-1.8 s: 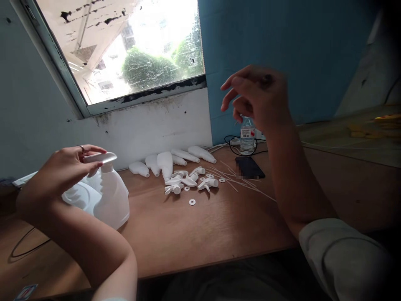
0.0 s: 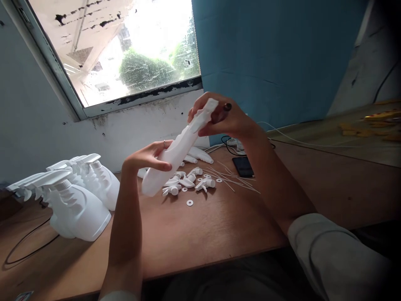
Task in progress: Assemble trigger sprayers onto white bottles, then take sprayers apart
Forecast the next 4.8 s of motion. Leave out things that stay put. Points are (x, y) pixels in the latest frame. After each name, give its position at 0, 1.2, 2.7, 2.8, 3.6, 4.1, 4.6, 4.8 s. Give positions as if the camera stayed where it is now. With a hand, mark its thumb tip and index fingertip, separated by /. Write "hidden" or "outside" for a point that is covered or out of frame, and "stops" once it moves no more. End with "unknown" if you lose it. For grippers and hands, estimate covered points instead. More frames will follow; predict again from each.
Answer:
white plastic bottle: (167, 165) (148, 158) (128, 165) stops
white trigger sprayer head: hidden (280, 52) (169, 136) (168, 137) (166, 132) (164, 133) (166, 136) (166, 137)
small screwdriver: hidden (288, 75) (192, 128) (190, 127) (187, 129) (189, 128) (208, 134) (213, 110)
thin white dip tube: hidden (212, 104) (191, 146) (189, 143) (184, 135) (183, 136) (220, 172) (212, 164)
left hand: (175, 168)/(183, 154) (150, 155)/(142, 152) (181, 128)/(179, 125) (172, 126)/(175, 127) (171, 121)/(170, 122) (166, 122)/(166, 125) (167, 126)/(168, 129) (166, 129)/(165, 131)

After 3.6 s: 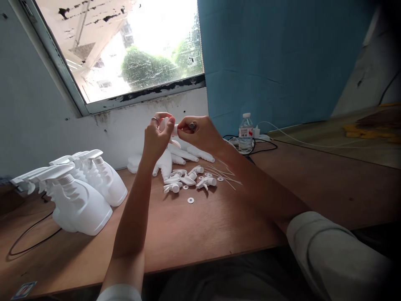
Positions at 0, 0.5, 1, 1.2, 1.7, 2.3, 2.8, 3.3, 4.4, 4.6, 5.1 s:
white trigger sprayer head: (169, 130) (167, 130) (169, 133) (168, 135) (163, 137) (163, 138) (160, 137) (160, 138) (158, 139) (157, 138) (161, 139)
small screwdriver: (190, 126) (192, 126) (211, 132) (216, 108) (198, 124) (194, 136) (185, 141) (185, 146) (191, 133) stops
thin white dip tube: (188, 132) (187, 133) (222, 170) (215, 162) (223, 187) stops
left hand: (175, 118)/(173, 119) (170, 118)/(170, 122) (170, 123)/(171, 126) (169, 125)/(169, 128) (171, 123)/(166, 128) (173, 124)/(166, 131) (164, 122)/(158, 129) (164, 123)/(157, 128) (170, 124)/(164, 134) stops
right hand: (179, 131)/(180, 135) (176, 128)/(179, 133) (203, 135)/(208, 139) (205, 106)/(207, 121) (180, 126)/(182, 131) (180, 141)/(183, 140) (174, 145)/(177, 147) (175, 147)/(177, 149) (183, 138)/(187, 137) (183, 134)/(190, 134) (181, 136)/(186, 135)

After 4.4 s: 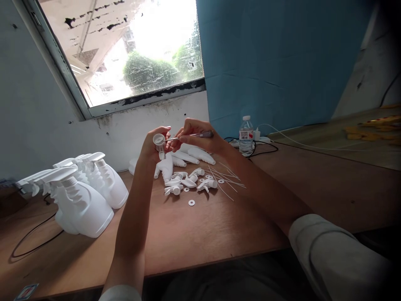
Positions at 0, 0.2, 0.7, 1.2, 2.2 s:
white trigger sprayer head: (159, 142) (159, 141) (162, 142) (168, 147) (179, 173)
small screwdriver: (191, 136) (192, 134) (192, 136) (201, 125) (221, 173)
small white ring gasket: (159, 140) (158, 139) (162, 140) (176, 124) hidden
left hand: (171, 128)/(165, 137) (170, 127)/(165, 137) (173, 128)/(167, 139) (175, 134)/(168, 139) (186, 172)/(185, 170)
right hand: (183, 141)/(188, 140) (184, 138)/(190, 137) (182, 139)/(187, 138) (193, 122)/(197, 125) (217, 180)/(216, 175)

